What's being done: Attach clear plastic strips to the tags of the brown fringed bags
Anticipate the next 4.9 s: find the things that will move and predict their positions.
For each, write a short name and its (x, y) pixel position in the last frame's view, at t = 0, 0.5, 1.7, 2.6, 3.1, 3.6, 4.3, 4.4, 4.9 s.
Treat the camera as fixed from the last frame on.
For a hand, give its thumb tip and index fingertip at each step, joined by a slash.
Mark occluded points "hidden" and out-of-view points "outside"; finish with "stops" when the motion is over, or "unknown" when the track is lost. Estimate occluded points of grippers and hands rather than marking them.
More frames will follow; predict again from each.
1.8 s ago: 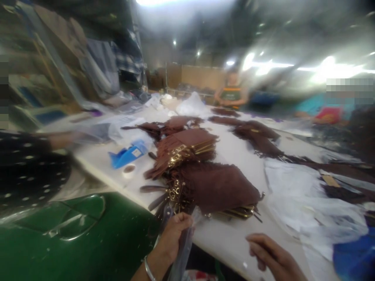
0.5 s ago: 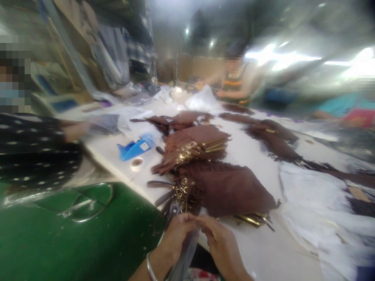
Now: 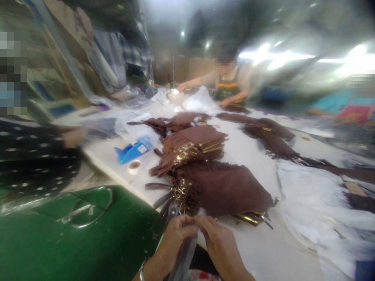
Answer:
clear plastic strip: (186, 254) (190, 254) (196, 258) (205, 254) (200, 251) (199, 256) (199, 253) stops
left hand: (197, 228)/(197, 224) (201, 223)/(199, 227) (202, 230)/(201, 228) (207, 239)/(212, 239) (208, 238)/(210, 239) (200, 233)/(202, 233) (205, 237)/(203, 237) (205, 236)/(202, 239) (208, 238)/(204, 239)
right hand: (206, 228)/(193, 218) (210, 231)/(192, 211) (199, 250)/(197, 249) (206, 257)/(206, 254) (205, 260)/(198, 246) (201, 257)/(203, 254) (214, 240)/(206, 232) (210, 237)/(202, 230) (214, 241)/(209, 244)

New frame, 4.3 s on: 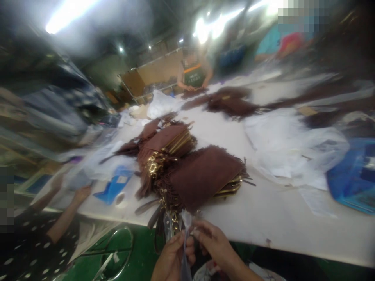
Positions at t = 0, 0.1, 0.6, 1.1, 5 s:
clear plastic strip: (186, 250) (185, 249) (185, 250) (186, 250) (162, 227)
left hand: (187, 232)/(190, 232) (186, 232)/(189, 234) (187, 232)/(189, 234) (189, 233)/(188, 232) (189, 209)/(192, 212)
right hand: (195, 231)/(191, 226) (192, 229)/(189, 226) (195, 231)/(192, 237) (191, 230)/(193, 237) (230, 160)/(230, 162)

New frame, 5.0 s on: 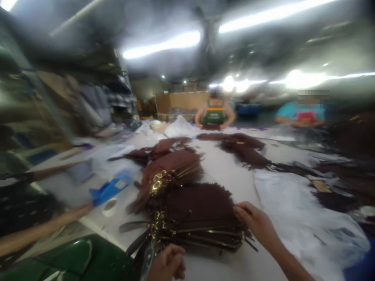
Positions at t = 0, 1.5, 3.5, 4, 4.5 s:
stack of brown fringed bags: (198, 215) (192, 219) (197, 219) stops
left hand: (183, 251)/(183, 257) (162, 223)/(169, 213) unknown
right hand: (238, 211)/(237, 212) (208, 230)/(203, 220) unknown

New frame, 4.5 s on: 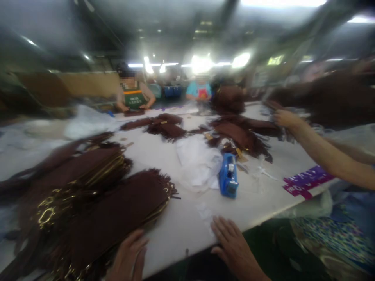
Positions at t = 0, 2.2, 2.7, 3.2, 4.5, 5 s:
clear plastic strip: (207, 217) outside hidden hidden outside outside
left hand: (143, 254)/(149, 242) outside unknown
right hand: (214, 246)/(210, 226) outside outside outside outside outside

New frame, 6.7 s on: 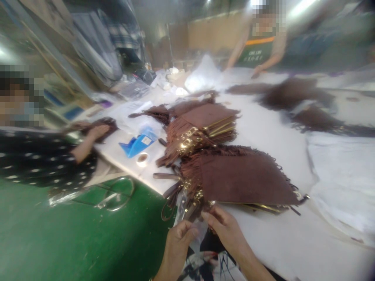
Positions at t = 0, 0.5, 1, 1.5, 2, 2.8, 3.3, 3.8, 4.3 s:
clear plastic strip: (199, 234) (207, 238) (207, 231) (210, 226) (210, 220) (214, 231) (212, 228) (216, 232) (217, 230)
left hand: (197, 228)/(197, 235) (207, 226)/(210, 229) (204, 218)/(208, 219) (205, 214)/(206, 210) (207, 215)/(206, 207) (208, 215)/(208, 211) (209, 206)/(211, 212) (212, 204)/(211, 210) (211, 202)/(212, 210)
right hand: (206, 212)/(206, 219) (212, 216)/(211, 213) (216, 222)/(216, 217) (213, 217)/(213, 219) (218, 209)/(216, 214) (217, 211)/(216, 216) (221, 210)/(222, 221) (221, 207)/(219, 212) (219, 219)/(212, 211)

